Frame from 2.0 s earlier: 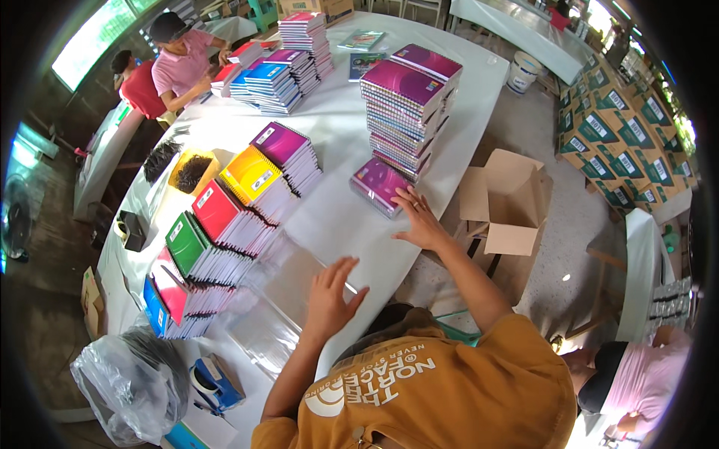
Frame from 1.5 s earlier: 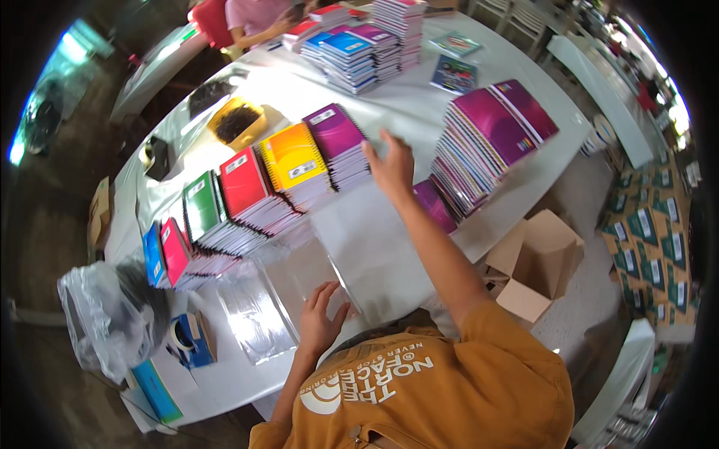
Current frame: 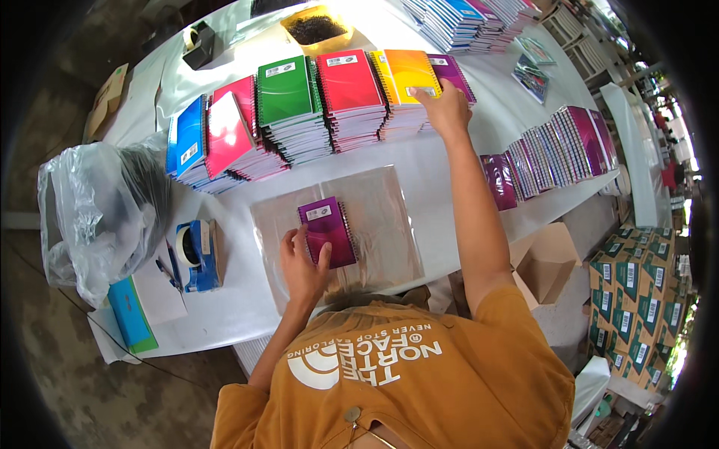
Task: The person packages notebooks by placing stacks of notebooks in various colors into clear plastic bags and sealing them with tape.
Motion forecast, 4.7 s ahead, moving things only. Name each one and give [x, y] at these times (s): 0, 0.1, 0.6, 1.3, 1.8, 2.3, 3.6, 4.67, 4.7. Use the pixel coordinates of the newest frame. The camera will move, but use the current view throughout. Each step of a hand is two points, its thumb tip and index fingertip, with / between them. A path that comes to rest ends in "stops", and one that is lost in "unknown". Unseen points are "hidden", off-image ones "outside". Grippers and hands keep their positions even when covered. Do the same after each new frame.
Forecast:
purple spiral notebook: [327, 232] [325, 233] [305, 228] hidden hidden hidden hidden hidden hidden
yellow spiral notebook: [407, 76] [426, 69] [331, 233] [323, 222] [323, 222] hidden hidden hidden hidden
red spiral notebook: [349, 81] [349, 81] [349, 81] [282, 227] [321, 231] hidden hidden hidden hidden
green spiral notebooks: [285, 91] [285, 91] [285, 91] [285, 91] [285, 91] [310, 218] [292, 218] stops
pink spiral notebooks: [229, 129] [229, 129] [229, 129] [229, 129] [229, 129] [229, 129] [218, 120] [337, 223] [336, 223]
left hand: [327, 247]/[303, 226] [326, 245]/[304, 225] [310, 241]/[288, 220] [274, 220]/[275, 209] [317, 225]/[288, 201] [297, 225]/[279, 213] [219, 147]/[200, 125] [358, 260]/[338, 225] [359, 259]/[339, 225]
right hand: [433, 90]/[448, 79] [431, 83]/[445, 71] [360, 218]/[373, 190] [336, 254]/[321, 238] [303, 101]/[329, 83] [327, 238]/[343, 218] [354, 200]/[345, 182] [364, 110]/[359, 86] [364, 112]/[358, 90]

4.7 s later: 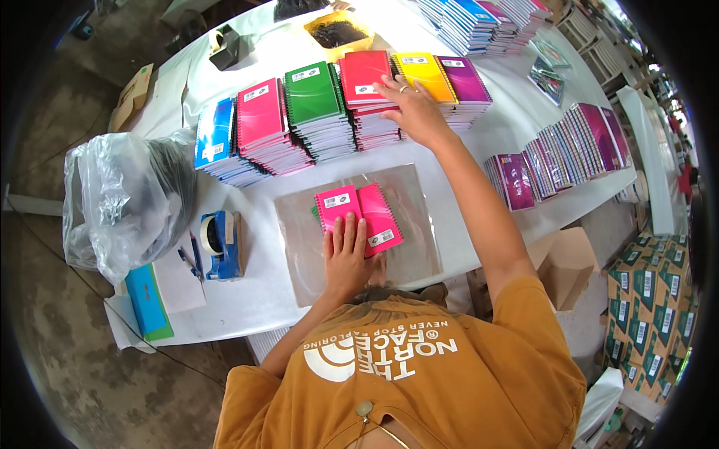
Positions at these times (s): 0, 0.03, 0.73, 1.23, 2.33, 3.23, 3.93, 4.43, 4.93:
pink spiral notebooks: [358, 218] [358, 217] [377, 211] [380, 208] hidden hidden hidden hidden hidden
red spiral notebook: [367, 79] [365, 81] [346, 221] [354, 221] hidden hidden [365, 213] [368, 230] [368, 224]
blue spiral notebook: [215, 132] [215, 132] [215, 132] [208, 150] [355, 257] hidden [344, 230] stops
left hand: [378, 255]/[360, 220] [379, 254]/[360, 220] [231, 167]/[200, 140] [214, 179]/[215, 172] [356, 261]/[328, 220] [367, 259]/[341, 219] [353, 245]/[347, 247] [323, 228]/[304, 216] [305, 244]/[280, 231]
right hand: [384, 109]/[379, 86] [384, 111]/[378, 90] [378, 227]/[385, 205] [373, 222]/[384, 200] [352, 247]/[358, 203] [357, 266]/[368, 208] [348, 238]/[371, 249] [370, 224]/[379, 201] [392, 224]/[401, 204]

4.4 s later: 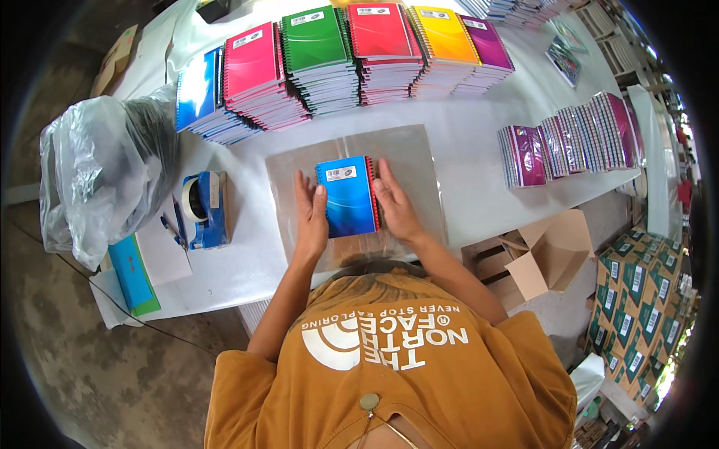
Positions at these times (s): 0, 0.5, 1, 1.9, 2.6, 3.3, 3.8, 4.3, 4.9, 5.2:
left hand: [320, 188]/[300, 173] [299, 204]/[272, 189] [310, 202]/[288, 185] [286, 193]/[281, 190] [313, 206]/[306, 214] [310, 154]/[293, 124] [318, 108]/[310, 114] [338, 199]/[330, 162] [378, 316]/[386, 272] [226, 237]/[191, 236]
right hand: [374, 186]/[384, 161] [396, 187]/[406, 165] [405, 181]/[414, 162] [410, 163]/[413, 161] [400, 186]/[408, 190] [345, 201]/[355, 201] [344, 199]/[353, 200] [339, 203]/[345, 199] [353, 205]/[362, 206] [364, 204]/[361, 208]

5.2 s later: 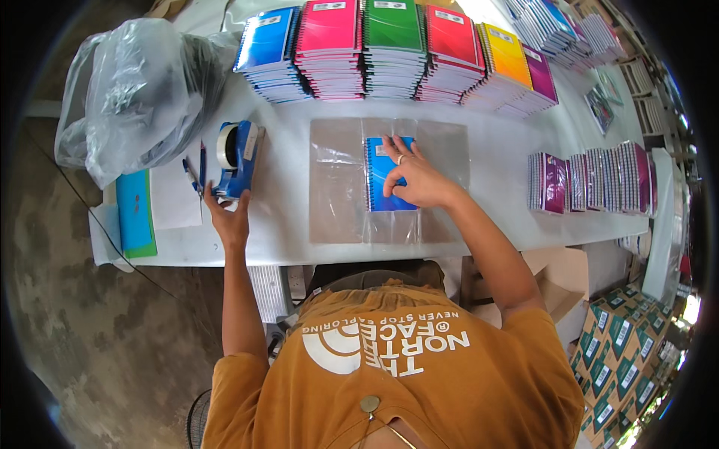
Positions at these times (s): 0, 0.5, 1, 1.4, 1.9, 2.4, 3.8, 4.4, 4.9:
clear plastic wrapper: [391, 180] [390, 178] [392, 179] [391, 176] [385, 150] [395, 146] [392, 147] stops
left hand: [248, 194]/[212, 184] [249, 188]/[256, 196] [264, 173]/[270, 177] [355, 169]/[329, 160] [374, 158]/[353, 128] [410, 174]/[395, 139] [247, 194]/[255, 199] [380, 147]/[394, 170] [383, 177]/[378, 195]
right hand: [398, 191]/[393, 194] [389, 193]/[382, 152] [390, 197]/[380, 153] [382, 198]/[378, 144] [386, 163]/[412, 120] [404, 146]/[430, 117] [403, 166]/[402, 165] [403, 171]/[399, 165] [398, 177]/[393, 153]

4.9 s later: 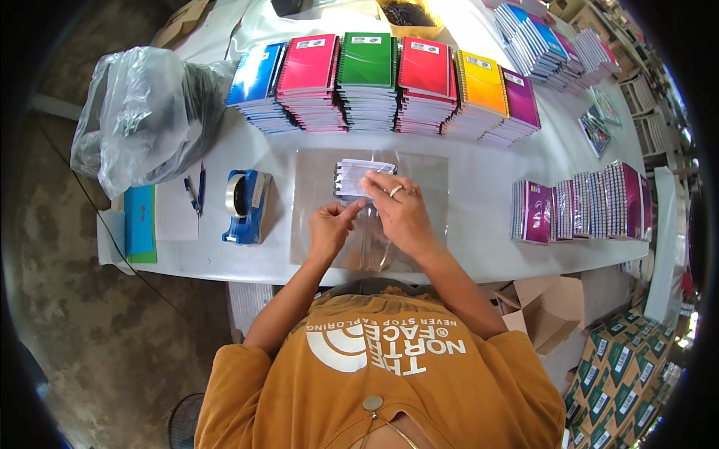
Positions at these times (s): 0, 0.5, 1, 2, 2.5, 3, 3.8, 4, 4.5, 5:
blue spiral notebook: [359, 200] [350, 203] [339, 214] [335, 205] hidden hidden [329, 203] [327, 203] [329, 203] hidden
clear plastic wrapper: [364, 182] [347, 182] [341, 192] [336, 184] [337, 182] [335, 180] [335, 183] stops
left hand: [360, 206]/[356, 224] [329, 208]/[317, 171] [286, 175]/[269, 146] [289, 181]/[261, 147] [335, 205]/[336, 189] [321, 178]/[294, 131] [232, 210]/[225, 206] [239, 224]/[242, 230] [207, 210]/[216, 213] [337, 201]/[341, 224]
right hand: [371, 208]/[364, 184] [374, 214]/[388, 147] [415, 178]/[422, 136] [333, 214]/[385, 158] [349, 174]/[372, 151] [330, 212]/[331, 184] [353, 203]/[345, 204] [354, 201]/[347, 204] [354, 202]/[349, 203] [344, 207]/[335, 187]

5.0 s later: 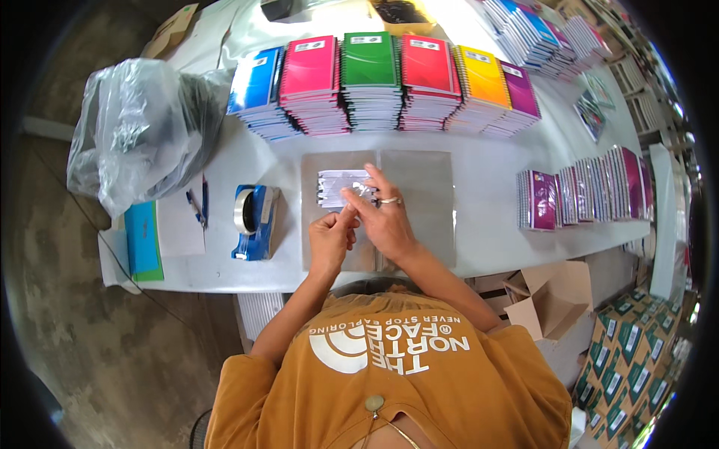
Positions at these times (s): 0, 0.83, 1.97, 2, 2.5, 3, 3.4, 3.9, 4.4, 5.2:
clear plastic wrapper: [346, 189] [559, 200] [553, 192] stops
purple spiral notebook: [520, 90] [520, 90] [517, 82] [517, 79] [368, 141] [368, 203] [368, 203] [368, 203] hidden hidden
yellow spiral notebooks: [484, 77] [484, 77] [484, 77] [484, 77] [484, 77] [484, 77] [463, 94] [368, 204] [373, 212] [359, 242]
red spiral notebooks: [428, 64] [428, 64] [428, 64] [428, 64] [428, 64] [428, 64] [428, 64] [428, 64] [421, 62] [370, 196]
left hand: [350, 204]/[355, 227] [519, 201]/[553, 187] [527, 105]/[523, 93] [528, 102]/[523, 90] [358, 179]/[361, 155] [314, 210]/[302, 190] [272, 173]/[268, 159] [352, 202]/[331, 178] [416, 186]/[417, 158] [354, 207]/[335, 186]
right hand: [358, 209]/[348, 190] [534, 237]/[562, 221] [517, 226]/[526, 210] [514, 225]/[522, 209] [457, 224]/[458, 209] [496, 103]/[522, 100] [471, 104]/[482, 90] [406, 190]/[422, 173] [419, 81]/[447, 75] [384, 209]/[398, 197]

